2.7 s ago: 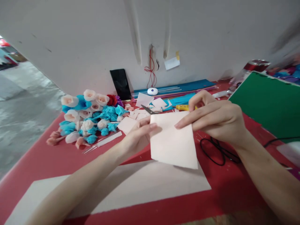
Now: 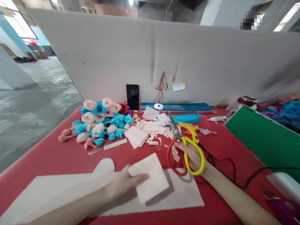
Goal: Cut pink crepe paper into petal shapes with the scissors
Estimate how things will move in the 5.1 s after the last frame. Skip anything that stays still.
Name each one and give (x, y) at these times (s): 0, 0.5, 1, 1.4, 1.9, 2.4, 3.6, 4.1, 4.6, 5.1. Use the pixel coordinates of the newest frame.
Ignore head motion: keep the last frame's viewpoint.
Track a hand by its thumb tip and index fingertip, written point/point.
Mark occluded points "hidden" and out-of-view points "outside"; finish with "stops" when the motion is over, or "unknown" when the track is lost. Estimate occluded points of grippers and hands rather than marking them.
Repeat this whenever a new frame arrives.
folded pink crepe paper: (149, 178) (132, 116) (136, 118) (139, 122) (141, 122) (141, 123) (146, 133) (147, 136) stops
scissors with red and yellow handles: (180, 141) (176, 158) (168, 161) (169, 162) (168, 163) (174, 164) (178, 170) (176, 169) (179, 164) (176, 158)
left hand: (150, 177)/(149, 168) (132, 117)/(132, 112) (134, 120)/(134, 115) (137, 122)/(138, 118) (138, 123)/(138, 116) (138, 123)/(136, 116) (141, 135)/(142, 129) (143, 138)/(145, 132) stops
right hand: (174, 143)/(173, 147) (176, 163)/(165, 164) (174, 172)/(162, 175) (174, 173)/(164, 176) (174, 173)/(165, 177) (178, 171)/(166, 173) (177, 176)/(167, 173) (177, 176)/(165, 174) (174, 172)/(166, 175) (170, 171)/(167, 177)

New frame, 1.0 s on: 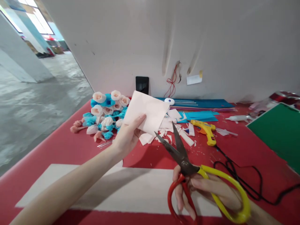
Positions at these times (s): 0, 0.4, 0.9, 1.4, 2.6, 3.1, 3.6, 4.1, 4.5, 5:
folded pink crepe paper: (146, 112) (150, 117) (152, 118) (152, 118) (157, 130) (159, 134) (157, 136) (157, 135) stops
scissors with red and yellow handles: (190, 170) (191, 171) (190, 173) (202, 179) (214, 192) (207, 186) (212, 180) (203, 169) (196, 172) (191, 173)
left hand: (145, 114)/(145, 110) (148, 117)/(148, 112) (149, 119)/(148, 111) (150, 119)/(147, 111) (152, 132)/(153, 126) (154, 136)/(156, 128) (152, 135)/(153, 127) (153, 135)/(153, 127) (154, 129)/(154, 121) (158, 133)/(156, 122)
right hand: (190, 179)/(176, 180) (190, 179)/(177, 181) (190, 180)/(179, 183) (198, 180)/(181, 179) (197, 186)/(183, 180) (196, 185)/(179, 180) (193, 180)/(181, 181) (186, 177)/(180, 183) (185, 177)/(178, 183) (188, 193)/(176, 180)

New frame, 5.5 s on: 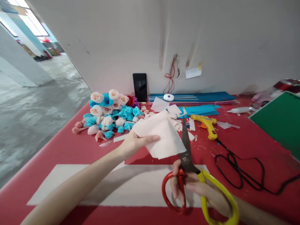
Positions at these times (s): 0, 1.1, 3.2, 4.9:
folded pink crepe paper: (159, 134) (163, 139) (166, 147) (146, 170)
scissors with red and yellow handles: (189, 167) hidden hidden (175, 143)
left hand: (158, 136)/(158, 124) (160, 143)/(160, 139) (163, 150)/(162, 147) (140, 174)/(140, 172)

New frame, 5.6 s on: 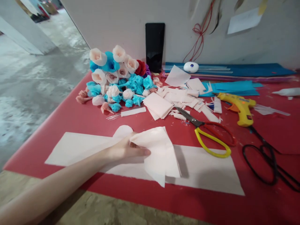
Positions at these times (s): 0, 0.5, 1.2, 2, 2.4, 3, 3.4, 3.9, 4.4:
folded pink crepe paper: (158, 151) (160, 149) (192, 137) (179, 154) (176, 151) (181, 156) (173, 158) (173, 160) (179, 134)
small pink crepe paper piece: hidden hidden hidden (168, 168) (164, 154) (159, 148) (175, 97) (178, 98) (178, 98)
left hand: (151, 153)/(151, 151) (153, 153)/(150, 152) (159, 155)/(164, 158) (158, 150)/(159, 138) (163, 153)/(158, 146) (157, 143)/(154, 142) (169, 92)/(163, 89) (159, 109)/(163, 108) (174, 141)/(167, 149)

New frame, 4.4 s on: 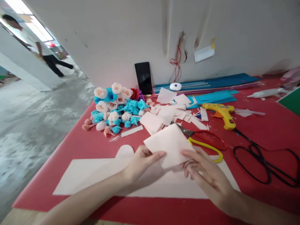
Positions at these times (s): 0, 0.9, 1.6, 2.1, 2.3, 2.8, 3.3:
folded pink crepe paper: (170, 146) (173, 156) (170, 155) (164, 151) (173, 173) (167, 155) (171, 163)
left hand: (165, 152)/(162, 161) (167, 161)/(172, 169) (163, 155)/(157, 134) (162, 157)/(166, 157) (169, 170)/(173, 167) (162, 156)/(166, 151) (171, 164)/(177, 166)
right hand: (193, 168)/(184, 152) (184, 151)/(186, 158) (194, 155)/(186, 152) (192, 158)/(186, 141) (184, 160)/(179, 153) (179, 159)/(186, 161) (182, 156)/(189, 164)

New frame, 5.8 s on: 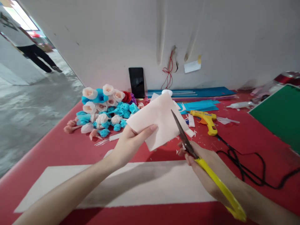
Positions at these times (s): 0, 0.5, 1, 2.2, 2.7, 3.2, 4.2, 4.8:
folded pink crepe paper: (158, 121) (157, 122) (158, 125) (164, 136) (167, 141) (166, 139) (161, 136) hidden
scissors with red and yellow handles: (193, 153) (192, 153) (192, 156) (192, 157) (193, 158) (196, 135) (190, 154) (193, 153)
left hand: (156, 124)/(154, 113) (156, 125)/(155, 115) (158, 127)/(158, 124) (166, 138)/(164, 134) (169, 143)/(168, 145) (169, 140)/(169, 136) (165, 136)/(166, 134) unknown
right hand: (189, 158)/(182, 154) (185, 153)/(184, 158) (182, 158)/(180, 156) (181, 158)/(178, 160) (184, 156)/(184, 158) (186, 138)/(183, 144) (181, 153)/(182, 162) (185, 152)/(184, 160)

